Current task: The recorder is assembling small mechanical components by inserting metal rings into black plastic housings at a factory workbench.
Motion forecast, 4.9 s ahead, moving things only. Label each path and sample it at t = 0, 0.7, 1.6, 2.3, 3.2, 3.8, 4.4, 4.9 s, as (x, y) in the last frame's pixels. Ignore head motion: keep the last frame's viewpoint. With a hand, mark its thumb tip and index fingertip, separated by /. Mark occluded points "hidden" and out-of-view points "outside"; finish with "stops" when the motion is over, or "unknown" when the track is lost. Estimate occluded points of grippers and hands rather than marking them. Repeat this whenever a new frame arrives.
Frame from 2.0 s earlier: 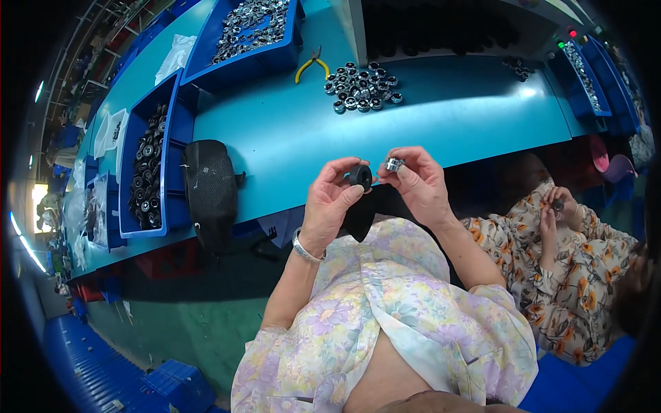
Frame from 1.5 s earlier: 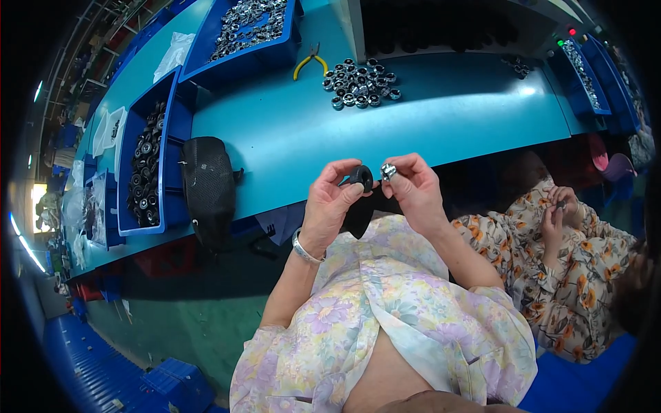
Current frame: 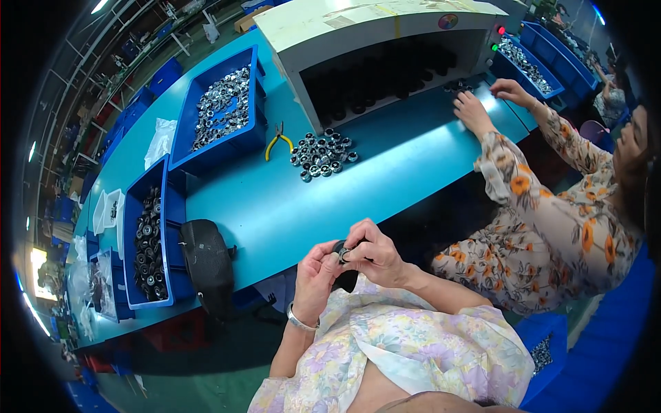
right hand: (343, 268)/(352, 260) (352, 256)/(356, 238) (345, 243)/(345, 236) (345, 248)/(341, 243) (347, 245)/(343, 238) (348, 257)/(340, 235) (347, 254)/(341, 239) (341, 251)/(340, 240)

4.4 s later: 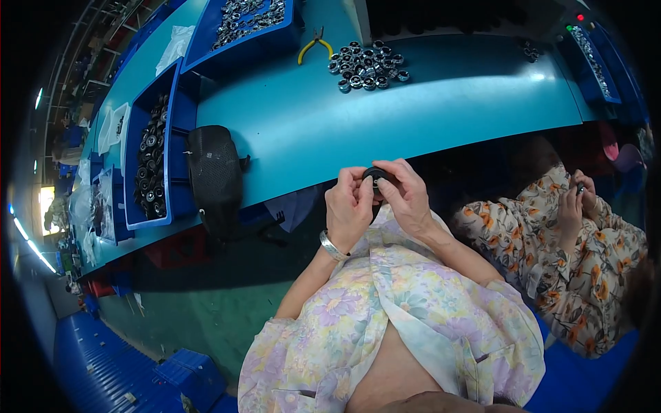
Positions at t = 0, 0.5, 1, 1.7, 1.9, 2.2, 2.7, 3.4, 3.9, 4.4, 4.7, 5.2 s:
left hand: (369, 178)/(367, 176) (364, 174)/(361, 169) (369, 182)/(366, 176) (356, 178)/(367, 178) (353, 177)/(368, 178) (356, 178)/(376, 177) (354, 180)/(371, 182) (356, 188)/(371, 189) (359, 182)/(368, 190) (364, 190)/(371, 192) (361, 189)/(370, 190) (364, 184)/(377, 185)
right hand: (381, 184)/(377, 166) (375, 181)/(376, 166) (373, 185)/(373, 172) (369, 199)/(375, 168) (369, 198)/(376, 168) (369, 209)/(367, 173) (365, 213)/(370, 179) (371, 207)/(372, 176) (370, 211)/(369, 178) (368, 208)/(364, 173) (367, 204)/(363, 171) (371, 200)/(370, 166)

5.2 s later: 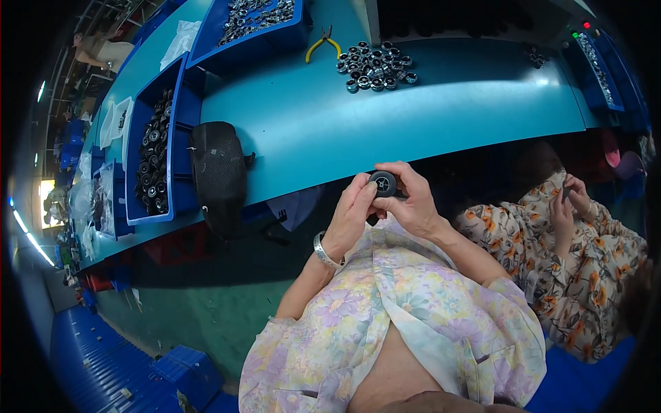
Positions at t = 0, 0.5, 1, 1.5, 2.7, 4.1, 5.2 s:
black rubber tire ring: (382, 184) (377, 185) (374, 184) (373, 189) (382, 185) (378, 193) (151, 122)
left hand: (370, 185)/(383, 186) (378, 194)/(375, 193) (370, 189)/(375, 187) (365, 184)/(369, 193) (393, 200)/(379, 169) (386, 202)/(377, 177) (294, 139)/(282, 118)
right hand: (377, 201)/(377, 167) (386, 181)/(381, 173) (384, 180)/(379, 175) (381, 182)/(377, 179) (387, 176)/(375, 183) (381, 187)/(378, 186) (392, 170)/(386, 167)

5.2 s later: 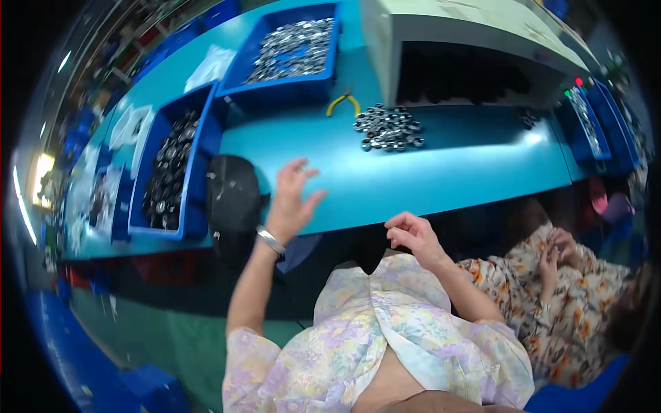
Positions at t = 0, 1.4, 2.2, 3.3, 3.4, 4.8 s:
black rubber tire ring: hidden hidden (394, 225) (370, 197) (370, 196) (381, 222)
chrome wheel hub: (418, 141) (418, 141) (418, 141) (429, 147) (431, 146) (385, 229)
left hand: (314, 190)/(308, 169) (369, 203)/(369, 188) (388, 222)/(391, 224) (359, 203)/(365, 203) (359, 201)/(366, 200) (376, 224)/(384, 213)
right hand: (397, 227)/(391, 225) (442, 52)/(445, 44) (399, 215)/(393, 216) (429, 150)/(430, 146) (431, 150)/(432, 146) (389, 224)/(390, 220)

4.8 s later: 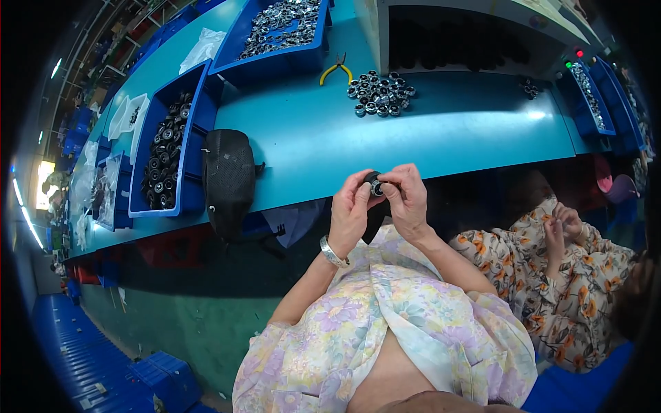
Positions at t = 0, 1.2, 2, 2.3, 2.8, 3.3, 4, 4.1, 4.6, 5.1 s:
black rubber tire ring: (374, 183) (373, 190) (362, 200) (361, 197) (360, 205) (369, 203) (374, 210) (373, 201) (375, 201) (375, 196)
chrome wheel hub: (377, 189) (374, 192) (364, 202) (361, 200) (361, 206) (370, 205) (374, 212) (374, 202) (375, 205) (375, 197)
left hand: (368, 185)/(376, 173) (370, 195)/(369, 179) (362, 202)/(362, 195) (356, 196)/(355, 192) (357, 206)/(358, 198) (365, 205)/(364, 196) (370, 210)/(370, 203) (370, 205)/(370, 198) (370, 203)/(368, 196) (370, 195)/(368, 185)
right hand: (382, 184)/(383, 180) (377, 196)/(376, 180) (368, 204)/(365, 192) (364, 199)/(363, 190) (366, 206)/(362, 195) (375, 205)/(371, 194) (380, 209)/(378, 199) (381, 205)/(379, 195) (380, 207)/(378, 191) (378, 213)/(377, 184)

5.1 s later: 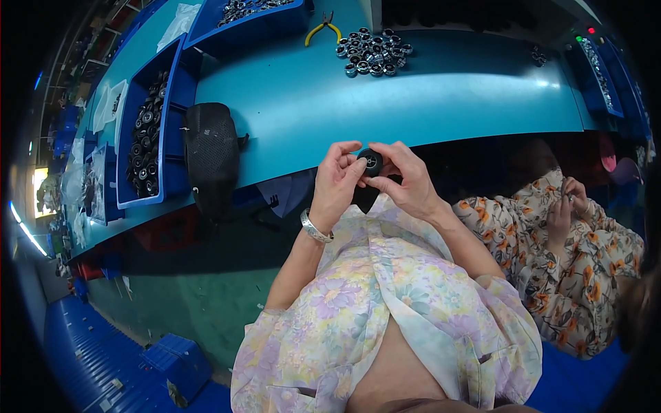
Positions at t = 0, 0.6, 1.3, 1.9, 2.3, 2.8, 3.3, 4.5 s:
black rubber tire ring: (370, 162) (374, 160) (382, 147) (375, 173) (373, 182) (375, 178) (377, 182) (376, 172)
chrome wheel hub: (370, 163) (374, 160) (380, 150) (375, 173) (377, 173) (379, 174) (379, 181) (377, 169)
left hand: (364, 162)/(362, 150) (359, 155)/(361, 148) (364, 160)/(358, 145) (386, 186)/(372, 157) (384, 198)/(375, 167) (386, 194)/(377, 163) (388, 197)/(377, 167) (375, 180)/(373, 158)
right hand: (374, 181)/(372, 149) (368, 175)/(373, 149) (385, 153)/(376, 145) (394, 159)/(363, 168) (376, 173)/(371, 182) (378, 169)/(369, 177) (384, 165)/(377, 181) (367, 180)/(374, 163)

